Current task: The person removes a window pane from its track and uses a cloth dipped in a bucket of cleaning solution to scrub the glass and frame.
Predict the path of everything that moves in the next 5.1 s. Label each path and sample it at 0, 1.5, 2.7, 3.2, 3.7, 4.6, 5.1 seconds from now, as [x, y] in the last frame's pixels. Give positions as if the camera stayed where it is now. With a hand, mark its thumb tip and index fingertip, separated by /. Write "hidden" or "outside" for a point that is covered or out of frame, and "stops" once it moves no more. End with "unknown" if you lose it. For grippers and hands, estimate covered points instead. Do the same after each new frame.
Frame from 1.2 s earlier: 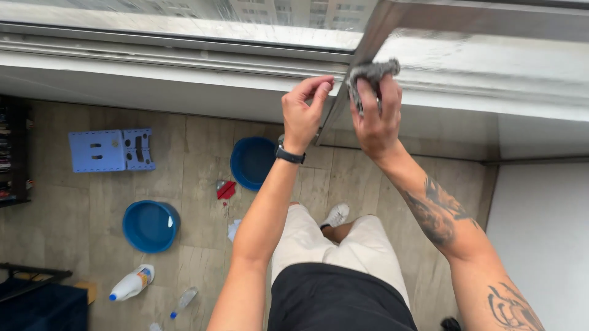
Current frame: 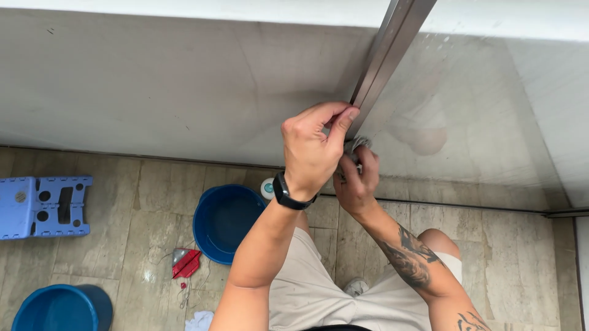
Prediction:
grey cleaning cloth: [355, 150] hidden [402, 145] [416, 144] [410, 144] [529, 128] [464, 163]
left hand: [354, 108]/[354, 114] [398, 54]/[440, 5] [335, 202]/[327, 191] [311, 249]/[293, 262] [313, 232]/[295, 247] [287, 216]/[276, 208] [252, 233]/[245, 222]

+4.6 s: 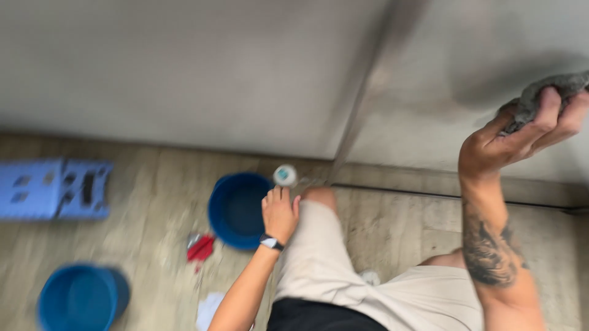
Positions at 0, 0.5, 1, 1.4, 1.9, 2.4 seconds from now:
grey cleaning cloth: [545, 98] [479, 145] [498, 145] [436, 142] [453, 114] outside
left hand: [299, 198]/[289, 190] [263, 220]/[256, 210] [252, 216]/[256, 217] [262, 193]/[256, 192] [339, 154]/[339, 147] [343, 152]/[342, 162]
right hand: [515, 111]/[536, 95] [485, 141]/[484, 132] [510, 144]/[522, 135] [444, 148]/[448, 139] [448, 132]/[444, 112] outside

